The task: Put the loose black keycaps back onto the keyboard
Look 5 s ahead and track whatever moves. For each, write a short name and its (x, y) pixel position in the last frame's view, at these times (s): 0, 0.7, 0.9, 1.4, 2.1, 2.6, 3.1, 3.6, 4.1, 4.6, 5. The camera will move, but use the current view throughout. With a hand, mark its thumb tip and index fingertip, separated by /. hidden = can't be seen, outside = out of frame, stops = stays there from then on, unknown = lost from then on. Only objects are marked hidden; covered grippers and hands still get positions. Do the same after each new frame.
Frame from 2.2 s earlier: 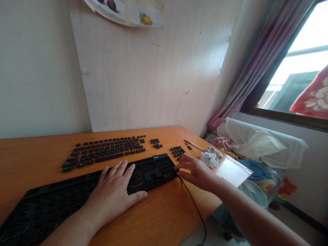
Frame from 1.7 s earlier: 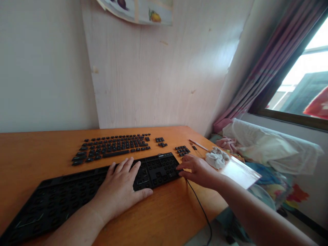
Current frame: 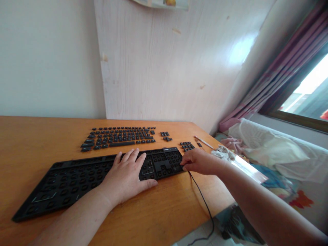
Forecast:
long black keycap: (183, 167) (183, 166) (183, 166) (183, 164) (159, 164) (159, 163) (163, 165) (165, 165) (184, 163) (184, 165) (183, 166)
left hand: (155, 182)/(145, 155) (154, 182)/(145, 155) (154, 181)/(145, 154) (154, 182)/(145, 155) (160, 163)/(161, 163) (157, 162)/(158, 161) (158, 162)/(157, 163) (159, 163)/(161, 165) (153, 162)/(154, 164) (154, 165)/(154, 167) (154, 166)/(154, 168)
right hand: (186, 168)/(184, 169) (186, 169)/(184, 169) (186, 169)/(184, 169) (186, 168)/(183, 165) (163, 168)/(158, 165) (164, 170)/(162, 164) (163, 168)/(159, 164) (164, 168)/(161, 165) (186, 166)/(183, 163) (187, 169)/(183, 166) (186, 169)/(184, 168)

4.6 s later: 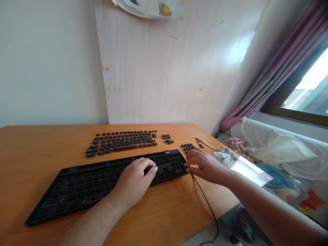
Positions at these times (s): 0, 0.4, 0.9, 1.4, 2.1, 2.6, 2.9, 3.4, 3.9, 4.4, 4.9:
left hand: (156, 168)/(156, 170) (156, 169)/(156, 171) (156, 169)/(156, 171) (156, 170)/(156, 172) (163, 172)/(165, 171) (163, 160)/(163, 155) (166, 163)/(163, 156) (173, 171)/(160, 155) (175, 183)/(160, 155) stops
right hand: (189, 171)/(185, 169) (189, 171)/(186, 170) (187, 170)/(187, 172) (187, 169)/(187, 172) (199, 161)/(200, 167) (200, 173)/(195, 160) (198, 175)/(190, 164) (198, 174)/(190, 166) (197, 177)/(187, 169) (197, 178)/(186, 171) (199, 173)/(190, 166)

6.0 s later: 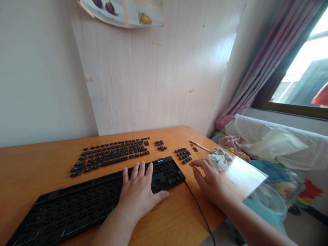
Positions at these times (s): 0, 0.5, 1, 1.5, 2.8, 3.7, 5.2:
small black keycap: (184, 163) (184, 163) (184, 161) (184, 161) (170, 174) (168, 177) (168, 178)
right hand: (196, 170)/(193, 166) (191, 159)/(189, 159) (188, 162)/(184, 161) (188, 163)/(184, 162) (174, 176)/(173, 174) (172, 179)/(170, 178) (172, 180)/(171, 178)

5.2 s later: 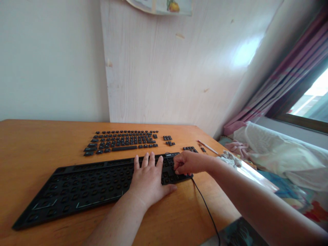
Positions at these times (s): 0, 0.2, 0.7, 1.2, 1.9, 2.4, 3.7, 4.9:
small black keycap: hidden hidden (194, 159) (194, 159) (194, 159) (194, 159) (194, 158) (186, 165)
right hand: (179, 175)/(178, 173) (181, 171)/(178, 171) (185, 175)/(177, 176) (184, 175)/(177, 176) (187, 176)/(179, 177) (190, 180)/(182, 181) (198, 159)/(194, 158) (188, 167)/(187, 166)

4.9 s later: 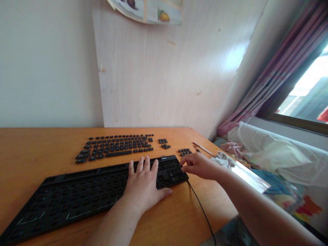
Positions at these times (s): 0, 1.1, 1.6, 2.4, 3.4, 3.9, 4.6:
small black keycap: (181, 167) (175, 173) stops
right hand: (184, 170)/(182, 168) (179, 176)/(176, 174) (178, 174)/(177, 175) (178, 174)/(177, 174) (185, 177)/(177, 178) (184, 175)/(177, 176) (180, 180)/(172, 181)

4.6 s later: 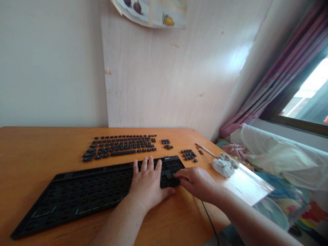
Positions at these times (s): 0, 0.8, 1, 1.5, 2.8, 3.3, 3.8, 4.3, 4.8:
small black keycap: (195, 161) (195, 161) (195, 160) (195, 160) (196, 162) (195, 163) (185, 170) (182, 171) (182, 172)
right hand: (183, 180)/(175, 181) (187, 175)/(180, 175) (196, 162)/(191, 160) (200, 161)/(196, 159) (198, 162)/(197, 163) (198, 165)/(196, 163) (187, 173)/(185, 173) (186, 174)/(184, 174) (186, 176)/(184, 174)

